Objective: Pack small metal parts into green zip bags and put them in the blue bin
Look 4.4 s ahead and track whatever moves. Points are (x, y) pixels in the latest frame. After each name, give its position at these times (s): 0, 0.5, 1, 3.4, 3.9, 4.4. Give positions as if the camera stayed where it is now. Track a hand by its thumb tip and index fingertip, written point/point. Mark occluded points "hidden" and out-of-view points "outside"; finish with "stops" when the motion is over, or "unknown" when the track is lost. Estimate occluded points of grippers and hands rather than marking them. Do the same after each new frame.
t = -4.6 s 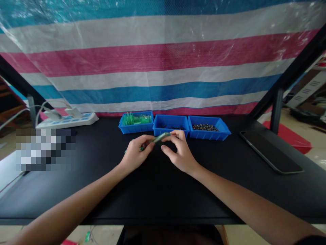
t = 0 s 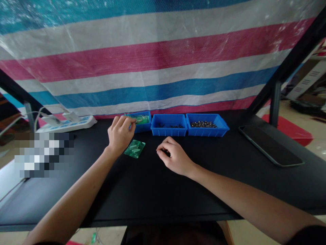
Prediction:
green zip bag: (134, 148) (134, 148) (134, 148) (166, 140) (162, 144) (157, 146)
right hand: (159, 151)/(156, 153) (159, 151)/(157, 153) (158, 152)/(156, 154) (167, 141)/(162, 139) (168, 146)/(164, 147) (161, 148)/(160, 143)

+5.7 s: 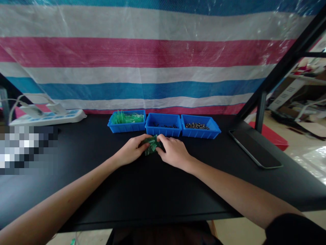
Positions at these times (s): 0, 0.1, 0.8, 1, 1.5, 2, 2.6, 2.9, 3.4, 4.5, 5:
green zip bag: (152, 145) (151, 145) (151, 147) (151, 147) (151, 146) (153, 148) (153, 152) (154, 154) (154, 155) (153, 151) (156, 146)
left hand: (150, 144)/(155, 139) (150, 144)/(155, 139) (149, 145)/(154, 141) (149, 146)/(154, 141) (149, 145)/(154, 141) (149, 146)/(154, 143) (153, 145)/(156, 145) (153, 146)/(156, 146) (154, 146)/(156, 147) (154, 145)/(154, 140) (153, 143)/(152, 144)

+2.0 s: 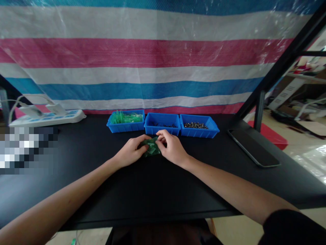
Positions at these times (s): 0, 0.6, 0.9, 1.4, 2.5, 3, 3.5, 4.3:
green zip bag: (152, 147) (152, 151) (153, 153) (153, 154) (152, 151) (154, 145) (153, 151) (154, 148)
left hand: (148, 146)/(153, 142) (152, 145)/(154, 144) (152, 145)/(154, 145) (153, 146)/(155, 147) (153, 145)/(152, 139) (151, 143)/(150, 143) (152, 142)/(153, 142) (155, 144)/(156, 138)
right hand: (158, 141)/(155, 136) (158, 143)/(154, 142) (158, 143)/(156, 144) (158, 146)/(155, 146) (157, 145)/(152, 139) (158, 143)/(154, 139) (156, 143)/(155, 141) (159, 138)/(161, 140)

